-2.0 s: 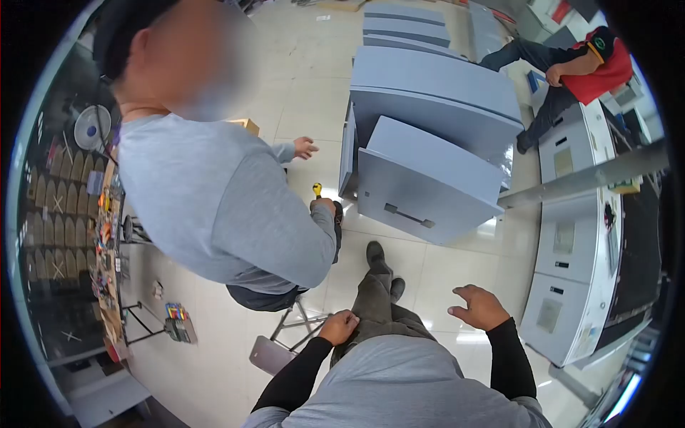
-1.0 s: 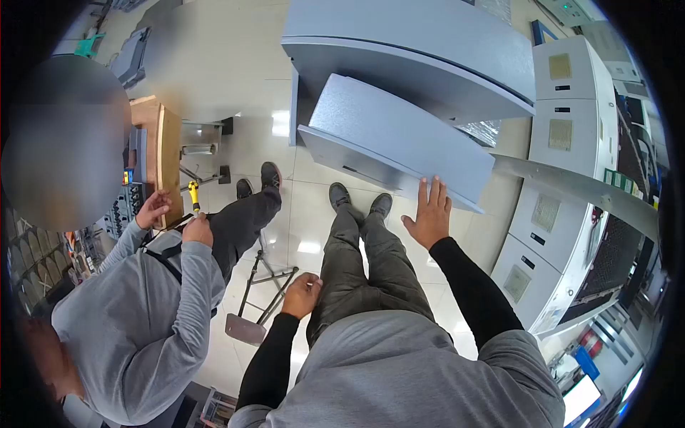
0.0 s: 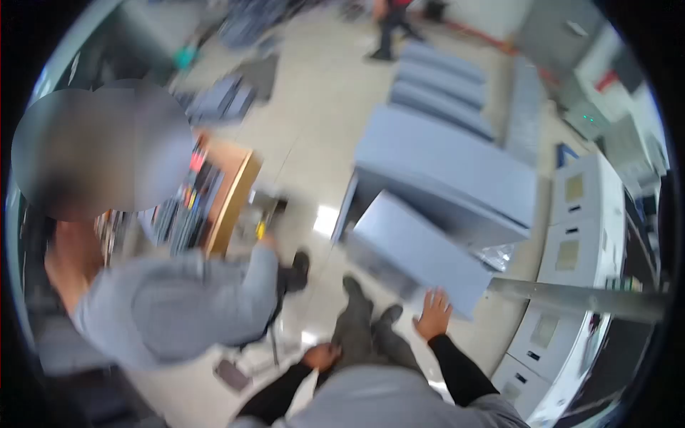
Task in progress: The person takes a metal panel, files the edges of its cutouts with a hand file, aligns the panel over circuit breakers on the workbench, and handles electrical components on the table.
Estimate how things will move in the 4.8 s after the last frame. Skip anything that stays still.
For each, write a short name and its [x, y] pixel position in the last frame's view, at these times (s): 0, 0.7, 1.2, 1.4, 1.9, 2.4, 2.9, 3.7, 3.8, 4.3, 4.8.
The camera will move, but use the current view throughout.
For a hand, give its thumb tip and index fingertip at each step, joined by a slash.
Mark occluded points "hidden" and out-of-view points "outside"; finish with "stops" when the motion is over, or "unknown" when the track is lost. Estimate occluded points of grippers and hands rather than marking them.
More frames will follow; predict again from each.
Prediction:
small gray metal cabinet with hinged door: [412, 260] [385, 261] [378, 254] [375, 253] [391, 248] [410, 248] [444, 251] stops
black-framed eyeglasses: hidden hidden hidden hidden hidden hidden hidden [541, 297] [532, 267] [489, 177] [491, 176]
left hand: [341, 350]/[333, 352] [312, 279]/[309, 274] [271, 247]/[268, 245] [275, 284]/[274, 284] [301, 303]/[294, 309] [330, 300]/[322, 303] [477, 320]/[477, 313] [517, 295]/[512, 292] [502, 261]/[497, 259] [476, 155]/[473, 163] [474, 157]/[470, 166]
right hand: [415, 318]/[431, 291] [420, 298]/[435, 272] [409, 286]/[432, 274] [407, 282]/[430, 275] [422, 279]/[441, 267] [438, 308]/[453, 295] [586, 314]/[590, 300] [565, 292]/[567, 286] [563, 257]/[562, 252] [524, 170]/[525, 167] [524, 157]/[522, 155]

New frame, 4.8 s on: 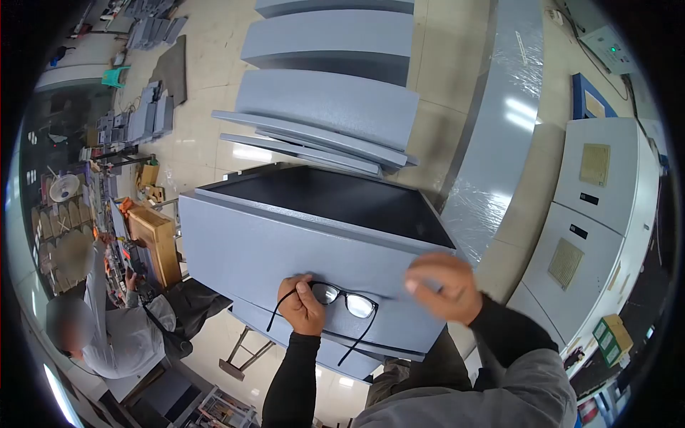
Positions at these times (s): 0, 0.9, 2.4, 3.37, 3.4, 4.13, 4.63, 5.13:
gray metal panel with cutouts: [326, 151] [326, 151] [296, 162] [244, 192] [230, 194] outside outside outside
plain gray metal panel: [302, 155] [281, 163] [251, 183] hidden hidden hidden hidden hidden
black-framed eyeglasses: [342, 299] [342, 297] [337, 293] [334, 301] [334, 302] outside outside outside
left hand: [300, 281]/[307, 279] [304, 281]/[310, 280] [300, 278]/[306, 278] [299, 282]/[303, 286] [298, 283]/[303, 287] outside outside unknown
right hand: [411, 287]/[410, 278] [324, 195]/[332, 170] [345, 183]/[345, 168] [295, 178]/[301, 174] [281, 183]/[289, 178] unknown

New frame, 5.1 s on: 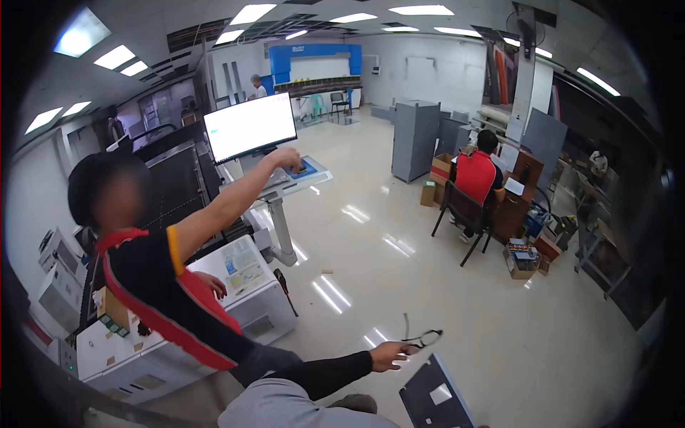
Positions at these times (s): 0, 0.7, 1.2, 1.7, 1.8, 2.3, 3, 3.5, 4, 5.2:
gray metal panel with cutouts: [463, 416] [505, 343] [572, 318] [615, 274] [624, 277] [650, 298] hidden hidden hidden hidden
black-framed eyeglasses: [437, 365] [460, 309] [538, 275] [614, 215] [632, 223] hidden hidden hidden hidden hidden

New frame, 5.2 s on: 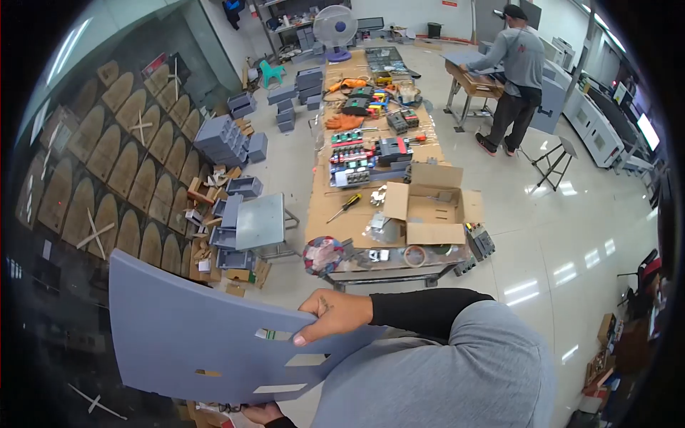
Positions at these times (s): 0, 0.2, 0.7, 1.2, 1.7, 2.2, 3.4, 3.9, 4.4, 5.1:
gray metal panel with cutouts: [219, 342] [170, 344] [158, 275] [262, 182] [388, 213] [443, 220] [441, 204] stops
black-framed eyeglasses: [223, 408] hidden hidden hidden [306, 201] [377, 197] [463, 287] [601, 237] [644, 142] hidden
left hand: [235, 398]/[238, 385] [214, 384]/[214, 375] [193, 310]/[201, 303] [214, 232]/[223, 232] [311, 208]/[315, 214] [379, 205]/[385, 208] [462, 273]/[453, 278] [594, 221]/[590, 224] [632, 130]/[633, 131] [573, 95]/[570, 98]
right hand: [300, 346]/[299, 341] [233, 351]/[240, 350] [204, 275]/[210, 278] [269, 200]/[280, 207] [446, 251]/[438, 271] [485, 247]/[480, 264] [475, 286]/[467, 289] [611, 242]/[609, 240] [650, 152]/[649, 155] [573, 105]/[574, 112]

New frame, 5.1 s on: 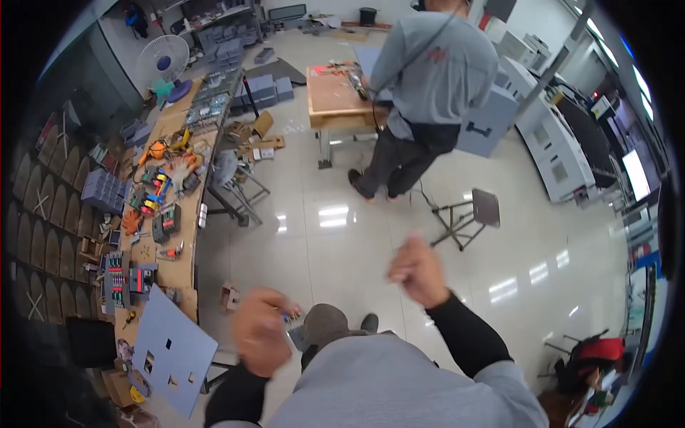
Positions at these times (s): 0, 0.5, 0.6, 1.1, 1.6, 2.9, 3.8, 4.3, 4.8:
gray metal panel with cutouts: [171, 351] [171, 351] [171, 351] [171, 351] [171, 351] [171, 353] [155, 378] [175, 372] [157, 391]
hand file with yellow-black handle: hidden [343, 68] [343, 68] hidden hidden [146, 320] [142, 376] [144, 374] [153, 422]
left hand: [281, 325]/[280, 318] [261, 157]/[248, 146] [230, 176]/[225, 174] [302, 272]/[299, 285] [288, 209]/[294, 222] [167, 401]/[165, 408] [139, 418]/[143, 407] [115, 424]/[107, 412] [142, 396]/[136, 389]
right hand: [415, 243]/[404, 268] [270, 126]/[260, 143] [276, 105]/[273, 111] [354, 91]/[359, 93] [350, 96]/[359, 99] [182, 302]/[183, 297] [173, 334]/[171, 333] [181, 330]/[180, 330] [196, 380]/[204, 373]

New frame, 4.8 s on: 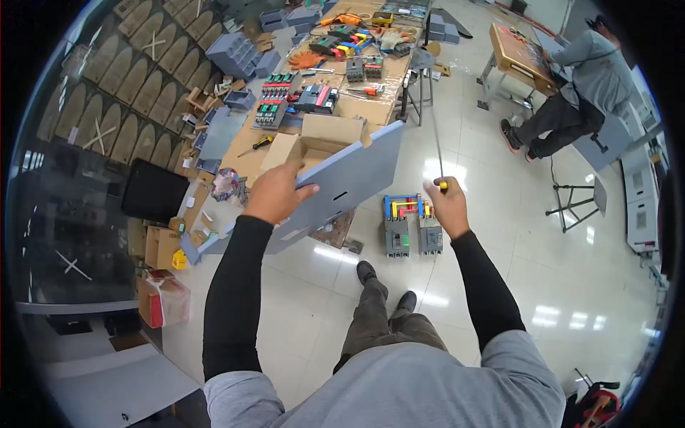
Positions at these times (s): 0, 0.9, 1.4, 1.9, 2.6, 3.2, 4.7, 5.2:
hand file with yellow-black handle: [441, 169] [390, 189] [397, 196] [405, 213] [398, 202] [388, 196] [386, 195] [392, 198]
left hand: [314, 186]/[301, 176] [343, 166]/[330, 160] [354, 173]/[337, 168] [356, 178]/[342, 174] [356, 180]/[341, 176] [355, 183]/[339, 178] [355, 177]/[342, 172] [355, 183]/[344, 175]
right hand: [430, 183]/[435, 182] [410, 242]/[405, 211] [413, 255]/[409, 221] [423, 272]/[422, 239] [411, 255]/[409, 224] [401, 240]/[396, 209] [397, 225]/[387, 202] [404, 233]/[400, 217]

